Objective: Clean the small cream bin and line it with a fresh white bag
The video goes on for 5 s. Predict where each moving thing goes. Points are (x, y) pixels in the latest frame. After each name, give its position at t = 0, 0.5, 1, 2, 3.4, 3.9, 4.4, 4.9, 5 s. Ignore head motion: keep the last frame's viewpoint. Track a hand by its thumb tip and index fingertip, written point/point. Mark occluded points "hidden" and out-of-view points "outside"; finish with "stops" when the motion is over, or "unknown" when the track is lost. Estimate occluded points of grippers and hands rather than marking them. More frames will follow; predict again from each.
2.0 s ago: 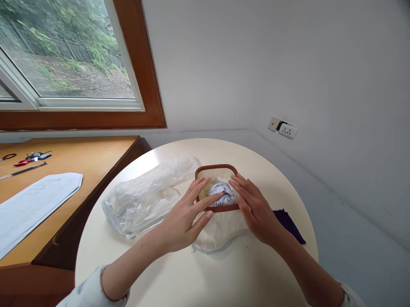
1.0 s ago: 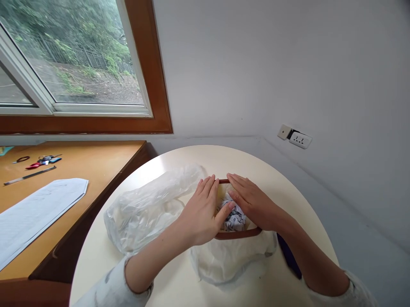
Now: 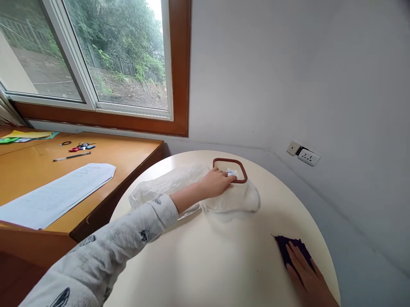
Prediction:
small cream bin: (229, 185) (213, 175) (210, 173) stops
brown bin rim ring: (230, 171) (214, 161) (212, 158) stops
white bin liner with crumpled paper: (231, 194) (217, 185) (215, 181) stops
purple cloth: (293, 253) (230, 235) (197, 214) stops
left hand: (233, 185)/(234, 181) (216, 174)/(218, 169) (210, 170)/(215, 163) (196, 292)/(210, 251) (196, 271)/(206, 250) unknown
right hand: (287, 267)/(286, 244) (221, 254)/(220, 230) (180, 224)/(190, 205) (243, 294)/(233, 260) (234, 281)/(232, 256) unknown

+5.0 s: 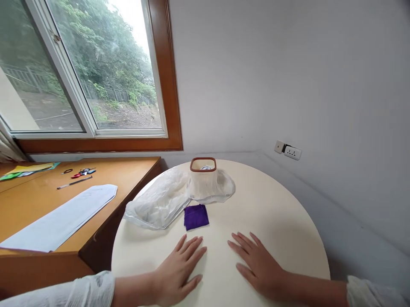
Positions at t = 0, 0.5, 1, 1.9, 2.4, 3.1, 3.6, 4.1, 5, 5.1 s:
small cream bin: (204, 178) (204, 178) (202, 180) (204, 184) stops
brown bin rim ring: (203, 165) (203, 165) (203, 165) (205, 169) stops
white bin liner with crumpled paper: (209, 186) (209, 186) (205, 188) (207, 194) (210, 196) stops
left hand: (199, 275)/(210, 249) (199, 197)/(202, 201) (195, 203)/(199, 203) (195, 201)/(197, 198) (200, 202)/(191, 192) (202, 203)/(194, 188) stops
right hand: (240, 268)/(229, 245) (229, 205)/(225, 198) (212, 184)/(211, 174) (203, 175)/(202, 175) (210, 179)/(208, 183) (204, 181)/(201, 183) (204, 182)/(203, 184) (204, 183)/(202, 185) (201, 177)/(202, 181) (201, 177)/(202, 180)

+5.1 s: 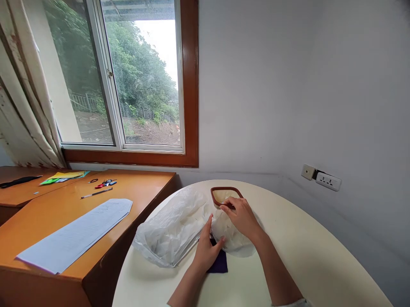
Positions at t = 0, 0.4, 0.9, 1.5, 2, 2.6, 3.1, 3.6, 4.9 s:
brown bin rim ring: (227, 199) (228, 195) (230, 188) (268, 189) (300, 215) (297, 227) stops
white bin liner with crumpled paper: (231, 230) (230, 231) (230, 231) (234, 225) (236, 226) (235, 225) (234, 224) (234, 225) (239, 221)
left hand: (223, 237)/(213, 215) (222, 238)/(213, 215) (222, 239)/(214, 215) (222, 235)/(214, 214) (222, 233)/(214, 213) (221, 232)/(213, 214) (217, 229)/(214, 218) (208, 224)/(208, 223) (212, 234)/(214, 230)
right hand: (223, 205)/(224, 209) (225, 201)/(224, 204) (222, 204)/(222, 206) (257, 203)/(257, 201) (293, 229)/(288, 226) (292, 237)/(284, 229) (267, 243)/(258, 229) (268, 243)/(262, 242) (278, 238)/(274, 239)

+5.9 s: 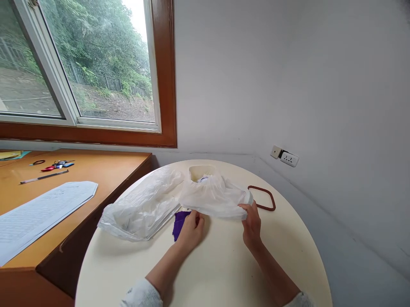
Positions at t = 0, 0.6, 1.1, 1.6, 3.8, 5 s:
white bin liner with crumpled paper: (215, 196) (202, 195) (204, 187) (198, 183) (217, 221) (236, 209)
left hand: (204, 216)/(203, 220) (189, 206)/(186, 203) (189, 206)/(188, 199) (189, 207)/(184, 194) (230, 224)/(226, 214) (239, 203)/(231, 170)
right hand: (242, 214)/(237, 210) (242, 198)/(232, 198) (233, 162)/(232, 161) (209, 153)/(205, 157) (199, 172)/(200, 173) (226, 174)/(217, 174)

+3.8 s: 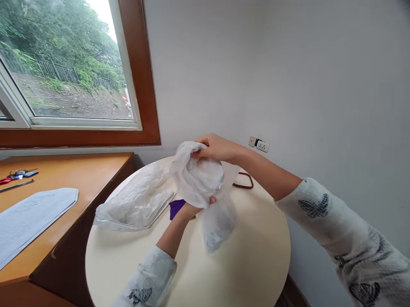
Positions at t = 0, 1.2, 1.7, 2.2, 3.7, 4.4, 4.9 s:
white bin liner with crumpled paper: (208, 194) (221, 185) (219, 199) (201, 213) (215, 221) (218, 215) (208, 238)
left hand: (218, 198)/(214, 192) (223, 178)/(216, 157) (223, 185)/(218, 184) (211, 184)/(204, 193) (202, 185)/(200, 177) (197, 179)/(208, 172) (216, 211)/(217, 201)
right hand: (192, 158)/(193, 159) (211, 160)/(205, 161) unknown

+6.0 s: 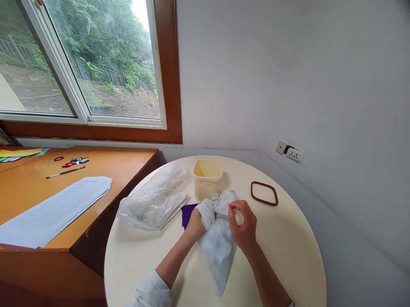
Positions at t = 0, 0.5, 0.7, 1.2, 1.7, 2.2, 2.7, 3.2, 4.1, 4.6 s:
white bin liner with crumpled paper: (217, 237) (219, 241) (219, 240) (225, 240) (225, 240) (222, 238) (218, 240) (220, 241) (224, 246) (224, 252)
left hand: (220, 213)/(219, 210) (210, 221)/(218, 212) (209, 220)/(217, 213) (215, 218)/(220, 221) (222, 219)/(222, 221) (215, 209)/(210, 212) (208, 204)/(209, 203) (211, 203)/(218, 206) (223, 215)/(220, 213) (230, 227)/(217, 218)
right hand: (232, 209)/(229, 207) (209, 225)/(207, 216) (215, 223)/(209, 215) (225, 216)/(218, 203) (226, 211)/(221, 205) (224, 214)/(218, 207) (222, 216)/(218, 208) (215, 217)/(212, 208) (228, 203)/(227, 204) (236, 201)/(236, 201)

